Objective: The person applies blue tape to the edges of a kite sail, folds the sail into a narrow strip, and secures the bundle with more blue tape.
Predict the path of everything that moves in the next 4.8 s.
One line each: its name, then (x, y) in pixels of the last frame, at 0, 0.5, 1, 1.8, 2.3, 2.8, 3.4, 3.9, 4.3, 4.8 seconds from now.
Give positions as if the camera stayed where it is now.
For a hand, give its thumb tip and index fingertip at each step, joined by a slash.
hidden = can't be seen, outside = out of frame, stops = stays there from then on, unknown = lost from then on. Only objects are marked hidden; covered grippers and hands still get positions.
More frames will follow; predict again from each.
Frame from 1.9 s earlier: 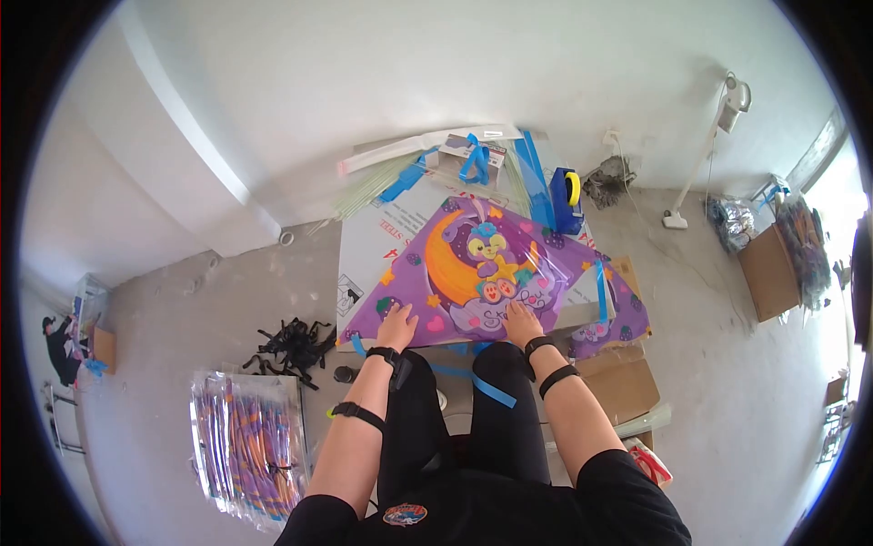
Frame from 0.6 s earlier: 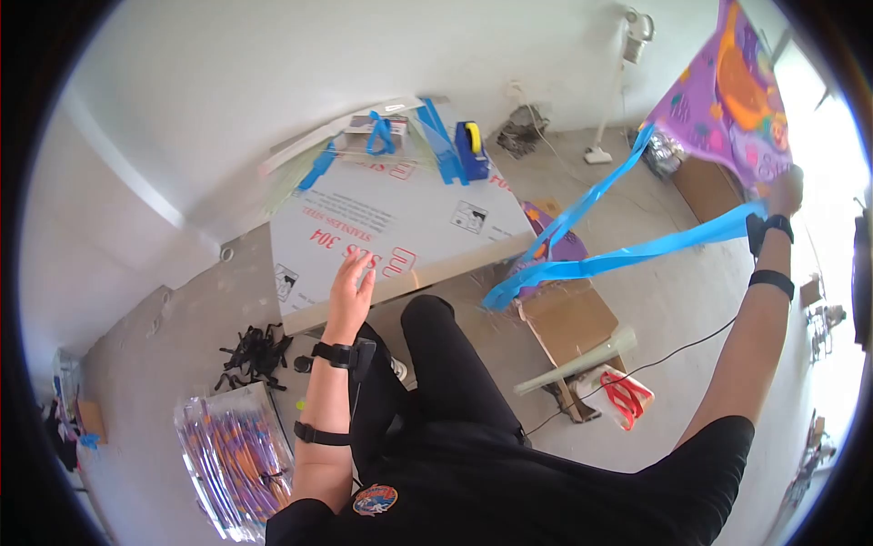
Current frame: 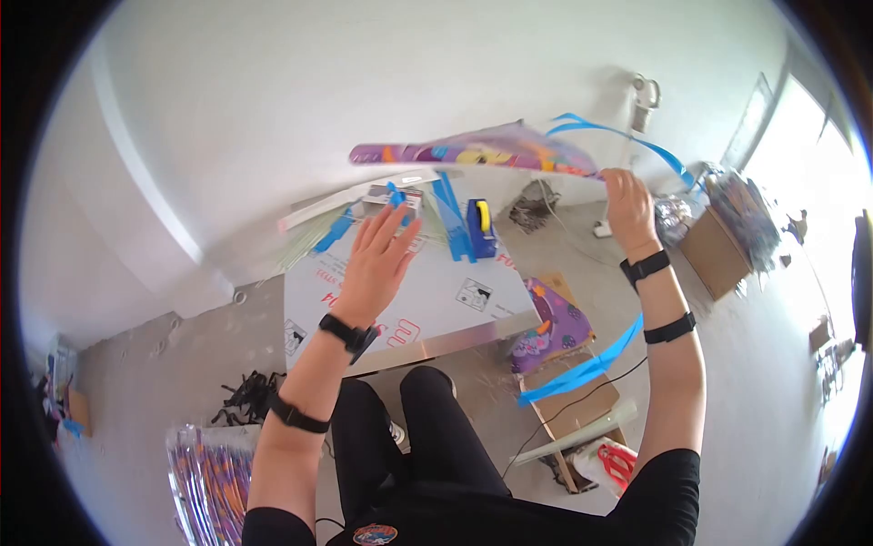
purple cartoon kite with blue tails: (484, 150) (418, 250) (416, 295) (349, 219) (390, 294) (383, 294) (378, 301) (379, 301) (377, 303) (374, 306)
left hand: (407, 255)/(417, 223) (381, 243)/(390, 228) (340, 290)/(349, 283) (308, 230)/(309, 227) (370, 318)/(371, 315) (362, 336)/(362, 324) (331, 348)/(336, 343) (335, 354)/(337, 346) (337, 361)/(340, 348) (337, 366)/(335, 350)
right hand: (611, 187)/(608, 174) (500, 256)/(502, 237) (568, 272)/(556, 261) (625, 208)/(618, 205) (547, 279)/(551, 278) (437, 325)/(428, 315) (437, 328)/(426, 317) (436, 331)/(427, 322) (437, 336)/(427, 325) (438, 339)/(429, 325)

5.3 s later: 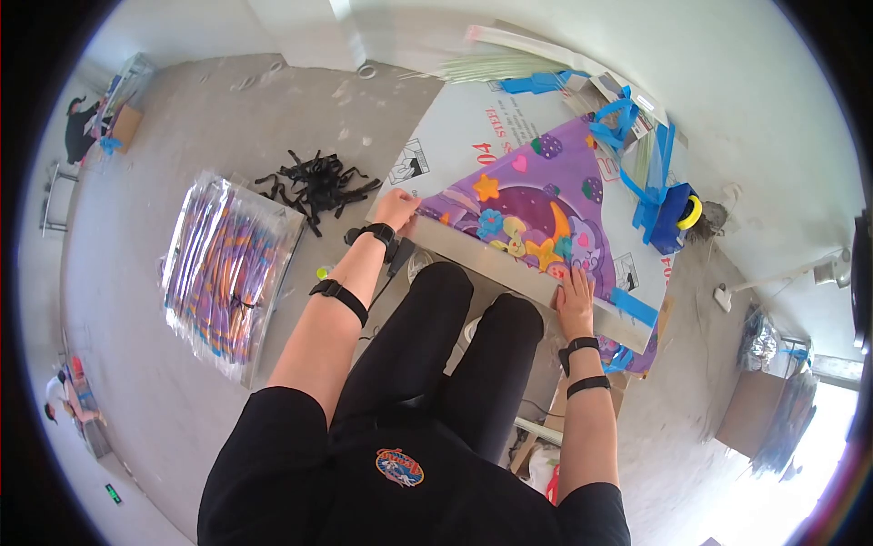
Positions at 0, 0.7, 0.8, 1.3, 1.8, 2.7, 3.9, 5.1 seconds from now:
purple cartoon kite with blue tails: (532, 205) (530, 206) (528, 205) (549, 209) (554, 207) (549, 209) stops
left hand: (418, 200)/(411, 203) (417, 198)/(412, 200) (416, 201)/(411, 200) (475, 237)/(489, 217) (476, 244)/(489, 220) (476, 244)/(489, 220) (524, 249)/(537, 215) (498, 245)/(512, 225)
right hand: (562, 290)/(567, 271) (552, 293)/(558, 271) (551, 294)/(559, 271) (551, 295)/(560, 273) (634, 335)/(636, 334) (674, 341)/(671, 333) (542, 229)/(542, 220) (637, 285)/(631, 279)

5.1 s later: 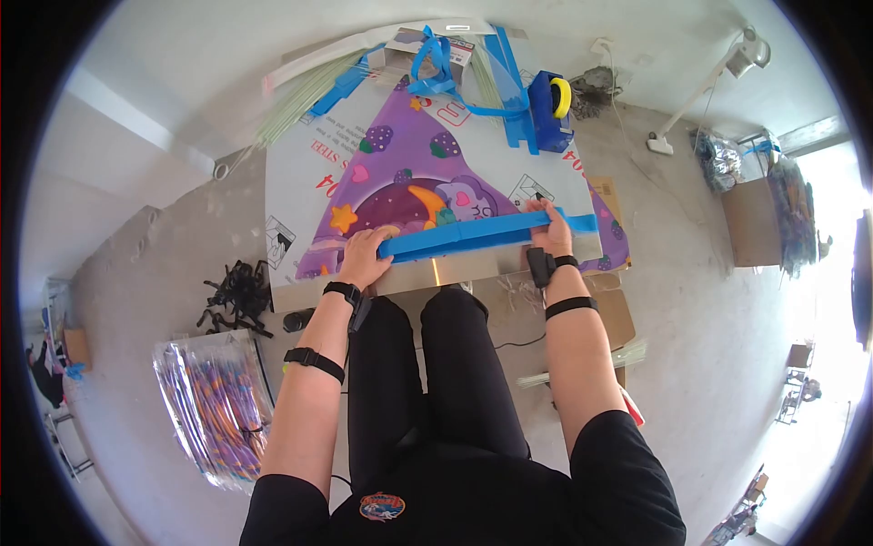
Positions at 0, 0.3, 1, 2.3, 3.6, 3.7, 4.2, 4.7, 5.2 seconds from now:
purple cartoon kite with blue tails: (405, 191) (406, 190) (406, 188) (404, 188) (404, 190) (405, 189) (420, 186) (436, 190) (441, 201)
left hand: (388, 260)/(388, 233) (389, 258)/(393, 232) (440, 232)/(435, 200) (407, 246)/(415, 232) (401, 228)/(397, 224) (402, 227)/(399, 222) (430, 235)/(424, 208) stops
right hand: (548, 201)/(539, 199) (501, 210)/(504, 200) (462, 236)/(452, 213) (467, 244)/(459, 230) (463, 226)/(462, 214) (462, 229)/(457, 212) (465, 236)/(464, 208) (561, 349)/(561, 349) (528, 384)/(523, 389)

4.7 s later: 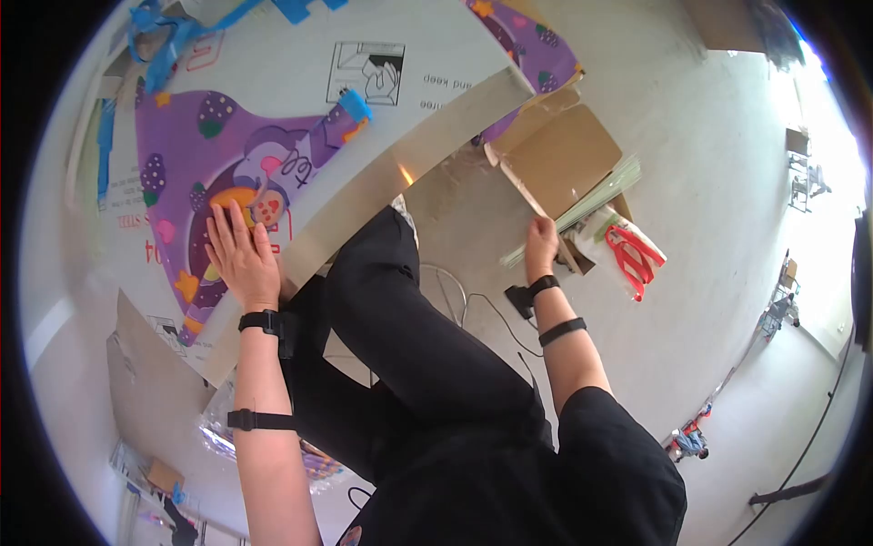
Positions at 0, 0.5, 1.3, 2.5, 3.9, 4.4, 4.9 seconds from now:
purple cartoon kite with blue tails: (225, 171) (246, 170) (221, 179) (196, 223) (191, 206) (191, 212) (192, 218)
left hand: (257, 224)/(233, 199) (260, 224)/(237, 197) (258, 226)/(232, 200) (249, 264)/(235, 251) (251, 258)/(235, 239) unknown
right hand: (532, 221)/(532, 221) (517, 253)/(513, 260) (525, 266)/(530, 271) (369, 108)/(345, 114) outside outside outside

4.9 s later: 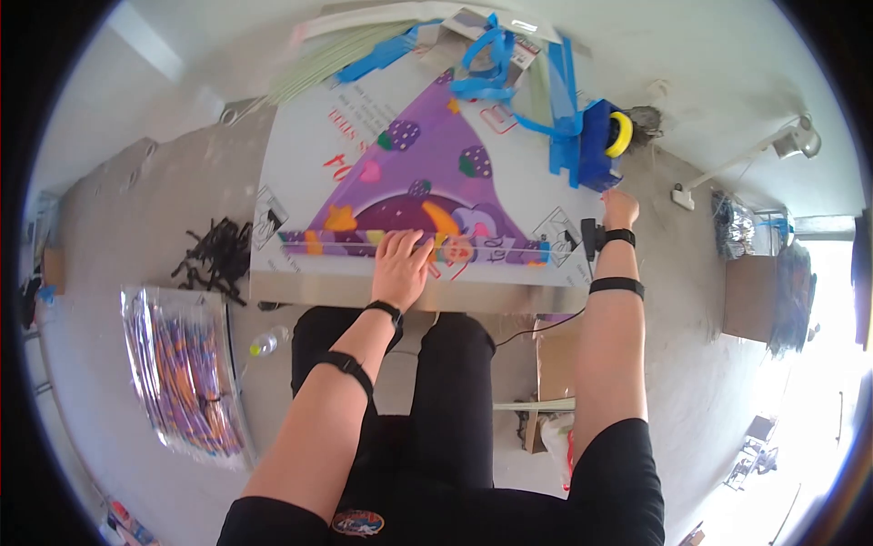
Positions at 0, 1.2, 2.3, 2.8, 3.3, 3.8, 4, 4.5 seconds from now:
thin pale fiberglass rod: (416, 247) (406, 246) (407, 246) (410, 246) (409, 248) (401, 246) stops
left hand: (422, 261)/(429, 241) (420, 260)/(426, 241) (418, 254)/(419, 242) (419, 255)/(419, 245) (405, 249)/(405, 230) (363, 237)/(352, 208) stops
right hand: (596, 195)/(595, 197) (439, 241)/(450, 233) (431, 245)/(453, 240) (451, 250)/(459, 239) (472, 247)/(473, 244) (469, 231)/(469, 225) (432, 145)/(425, 140) (428, 120)/(424, 119)

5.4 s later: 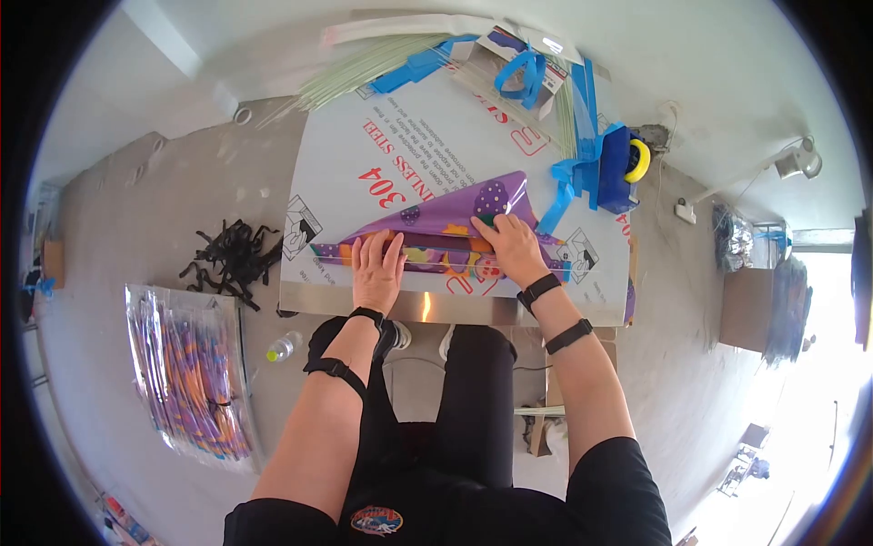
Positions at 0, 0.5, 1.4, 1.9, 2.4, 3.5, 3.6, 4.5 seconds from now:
right hand: (497, 241)/(478, 219) (501, 253)/(487, 234) (570, 200)/(563, 201) (553, 208)/(549, 194) (364, 222)/(368, 204) (415, 236)/(415, 227) (413, 235)/(414, 228) (493, 221)/(487, 218)

